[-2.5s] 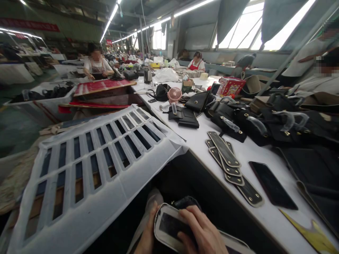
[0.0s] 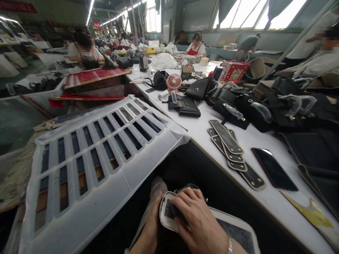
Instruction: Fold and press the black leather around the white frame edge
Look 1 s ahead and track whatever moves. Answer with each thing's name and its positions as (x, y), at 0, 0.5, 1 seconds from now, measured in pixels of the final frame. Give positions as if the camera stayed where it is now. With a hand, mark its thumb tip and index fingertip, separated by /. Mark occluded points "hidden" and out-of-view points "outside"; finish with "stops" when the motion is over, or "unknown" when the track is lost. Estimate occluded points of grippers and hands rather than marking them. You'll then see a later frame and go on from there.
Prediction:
right hand: (178, 223)/(172, 217) (166, 216)/(167, 212) (171, 214)/(168, 206)

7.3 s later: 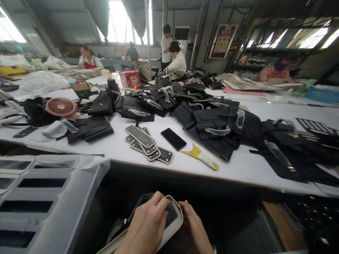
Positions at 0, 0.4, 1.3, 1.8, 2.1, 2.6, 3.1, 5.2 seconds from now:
black leather bag with white-edged base panel: (148, 231) (152, 231) (148, 234) (149, 235) (148, 231) (153, 226) (151, 228) outside
left hand: (160, 213)/(172, 210) (166, 197)/(174, 202) (166, 203)/(175, 203) (167, 205)/(176, 205) (168, 202)/(177, 205) (167, 201)/(177, 207) (166, 202)/(174, 211) unknown

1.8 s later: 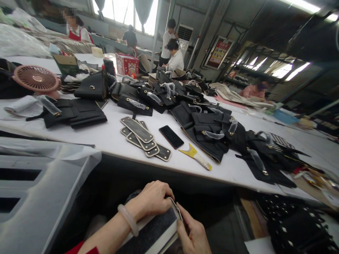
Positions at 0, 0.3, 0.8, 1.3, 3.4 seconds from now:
black leather bag with white-edged base panel: (148, 235) (149, 231) (154, 226) (153, 227) outside
right hand: (177, 217)/(173, 202) (180, 209)/(172, 205) (176, 199)/(173, 213) (175, 200)/(167, 208) outside

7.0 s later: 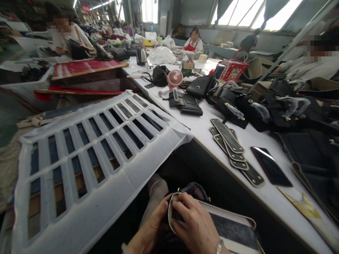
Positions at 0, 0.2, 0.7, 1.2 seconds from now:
right hand: (177, 219)/(170, 212) (178, 219)/(170, 212) (178, 218)/(171, 208) (181, 221)/(172, 203)

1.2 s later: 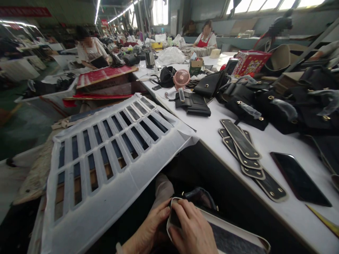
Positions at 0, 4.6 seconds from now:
right hand: (179, 226)/(170, 207) (246, 222)/(240, 235)

